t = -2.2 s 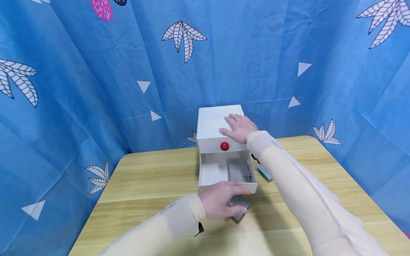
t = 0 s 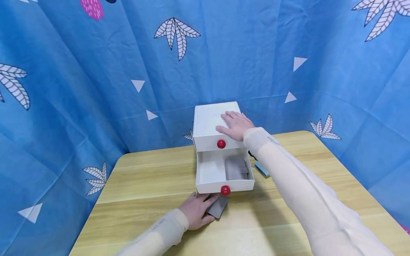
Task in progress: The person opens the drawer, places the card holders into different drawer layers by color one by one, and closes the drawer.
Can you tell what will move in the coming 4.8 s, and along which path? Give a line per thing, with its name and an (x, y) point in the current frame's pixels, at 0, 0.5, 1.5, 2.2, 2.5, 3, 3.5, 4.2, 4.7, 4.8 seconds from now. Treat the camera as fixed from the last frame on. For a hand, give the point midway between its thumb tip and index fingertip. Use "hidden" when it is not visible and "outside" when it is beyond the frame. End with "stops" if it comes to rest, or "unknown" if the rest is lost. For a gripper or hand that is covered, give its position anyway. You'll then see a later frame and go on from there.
gray card holder with snap strap: (217, 206) (201, 203) (173, 195) (172, 195) (173, 195) (174, 195) (173, 194) (170, 196) stops
left hand: (215, 208) (198, 204) (171, 196) (170, 192) (170, 190) (172, 194) (173, 194) (172, 194) stops

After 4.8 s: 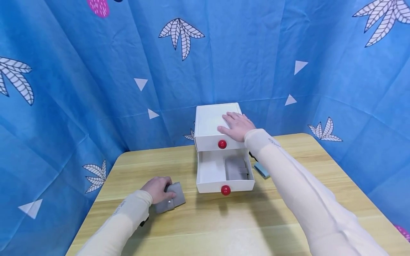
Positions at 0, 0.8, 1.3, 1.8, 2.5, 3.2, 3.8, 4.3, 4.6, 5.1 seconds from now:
gray card holder with snap strap: (170, 198) (172, 196) (170, 190) (170, 189) (173, 192) (173, 189) (174, 183) (174, 176) (175, 173) (184, 170)
left hand: (171, 193) (166, 189) (160, 187) (160, 184) (167, 188) (167, 186) (166, 180) (166, 173) (167, 170) (176, 168)

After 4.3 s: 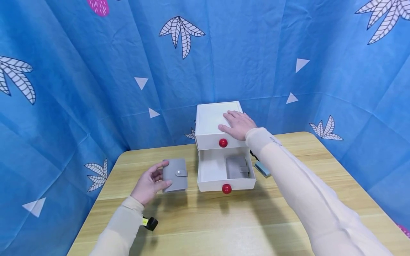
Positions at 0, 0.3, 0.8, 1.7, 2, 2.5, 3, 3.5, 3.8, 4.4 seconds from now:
gray card holder with snap strap: (175, 175) (176, 172) (185, 169) (200, 163) (205, 162) (212, 165) (216, 166) (218, 168) stops
left hand: (167, 172) (168, 169) (176, 167) (194, 160) (200, 159) (209, 162) (215, 163) (217, 166) (217, 167) (216, 171)

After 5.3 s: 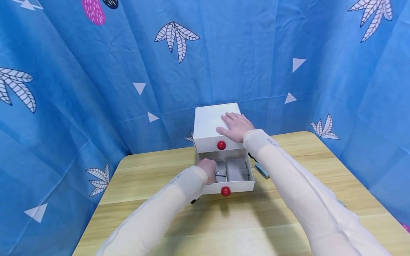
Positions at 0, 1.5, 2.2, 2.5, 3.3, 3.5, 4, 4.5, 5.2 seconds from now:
white drawer with red knob: (225, 176) (225, 176) (225, 176) (225, 176) (225, 175) (226, 176) (226, 173) (226, 169) (224, 162)
left hand: (212, 180) (233, 193) (229, 207) (229, 205) (229, 198) (229, 197) (230, 191) (230, 184) (227, 170)

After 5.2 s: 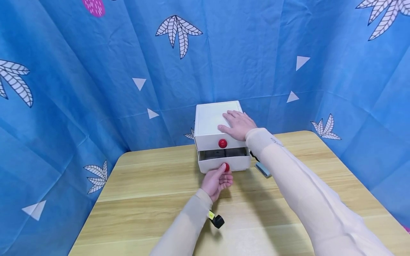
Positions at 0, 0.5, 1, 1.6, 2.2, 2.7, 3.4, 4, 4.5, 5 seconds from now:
left hand: (227, 170) (225, 161) (225, 159) (225, 159) (225, 158) (225, 161) (222, 172) (225, 171) (225, 173) (225, 179)

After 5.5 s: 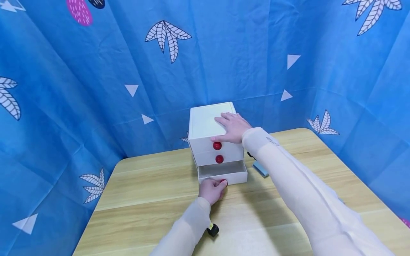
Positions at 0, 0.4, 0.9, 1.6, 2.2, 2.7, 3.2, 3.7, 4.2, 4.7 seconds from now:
white drawer with red knob: (222, 174) (221, 176) (222, 178) (223, 183) (223, 186) stops
left hand: (222, 188) (221, 192) (223, 194) (224, 204) (225, 207) (221, 210) (207, 188) (195, 153) (194, 129) (200, 123)

